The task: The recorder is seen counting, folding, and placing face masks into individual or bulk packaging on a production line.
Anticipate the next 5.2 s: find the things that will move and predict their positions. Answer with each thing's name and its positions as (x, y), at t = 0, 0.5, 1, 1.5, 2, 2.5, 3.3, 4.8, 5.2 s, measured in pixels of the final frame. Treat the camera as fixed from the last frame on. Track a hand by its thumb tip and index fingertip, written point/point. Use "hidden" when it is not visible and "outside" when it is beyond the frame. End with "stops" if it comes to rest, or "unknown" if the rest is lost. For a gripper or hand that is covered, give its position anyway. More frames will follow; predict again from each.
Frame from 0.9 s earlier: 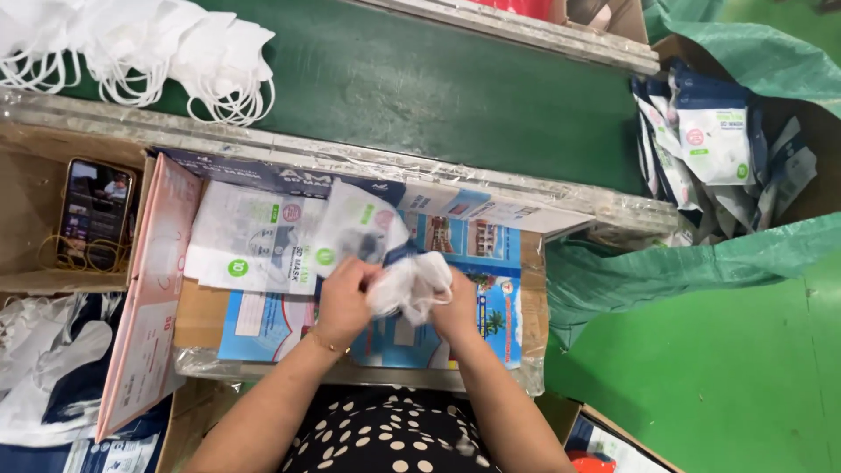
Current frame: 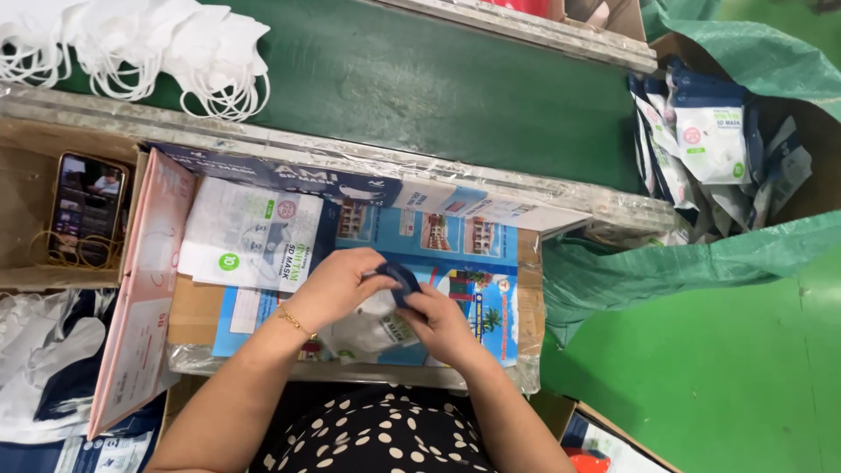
white and navy mask pouch: (374, 319) (378, 325) (585, 80) stops
white and navy mask pouch: (259, 236) (259, 236) (259, 236) (259, 236) (259, 236) (248, 246) (294, 263) (334, 332) (359, 339)
bunch of white face masks: (218, 55) (218, 55) (308, 65) (404, 282) (403, 310) (585, 359) (357, 308) hidden hidden
left hand: (391, 277)/(390, 271) (393, 275)/(385, 268) (323, 92)/(319, 86) (386, 306)/(385, 233) (392, 317)/(414, 259) (332, 273)/(330, 258) (378, 305)/(372, 285) (381, 270)/(375, 271) (393, 304)/(390, 297)
right hand: (402, 317)/(407, 300) (434, 300)/(431, 295) (477, 267)/(466, 256) (424, 294)/(434, 266) (404, 319)/(409, 279) (484, 310)/(480, 297) (394, 306)/(395, 294) (403, 321)/(404, 310) (406, 305)/(405, 304)

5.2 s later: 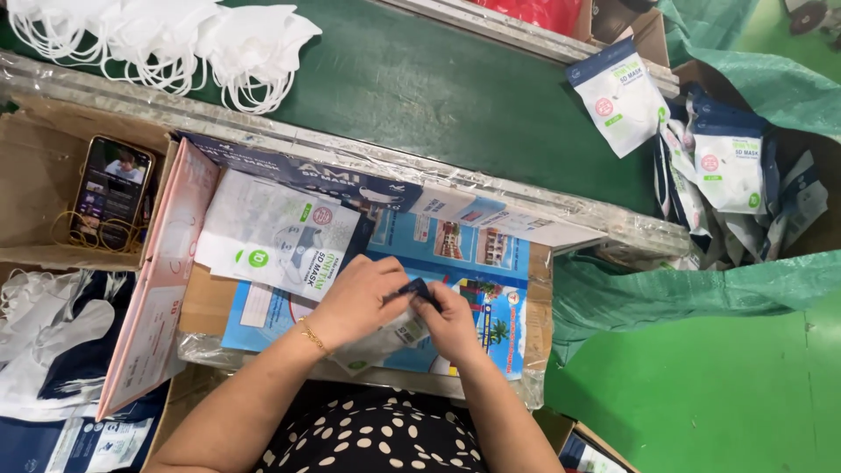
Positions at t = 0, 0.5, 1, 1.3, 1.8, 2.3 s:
white and navy mask pouch: (388, 331) (620, 152) stops
bunch of white face masks: (258, 47) (257, 46) (431, 204) (422, 285) (418, 293) (593, 386)
left hand: (405, 301)/(402, 294) (309, 107)/(279, 28) (398, 213)/(408, 191) (399, 311)/(406, 234) (398, 303)/(420, 259) (344, 272)/(344, 255)
right hand: (415, 303)/(413, 302) (535, 267)/(521, 257) (477, 269)/(486, 231) (430, 303)/(448, 270) (406, 314)/(415, 276) (485, 320)/(482, 301)

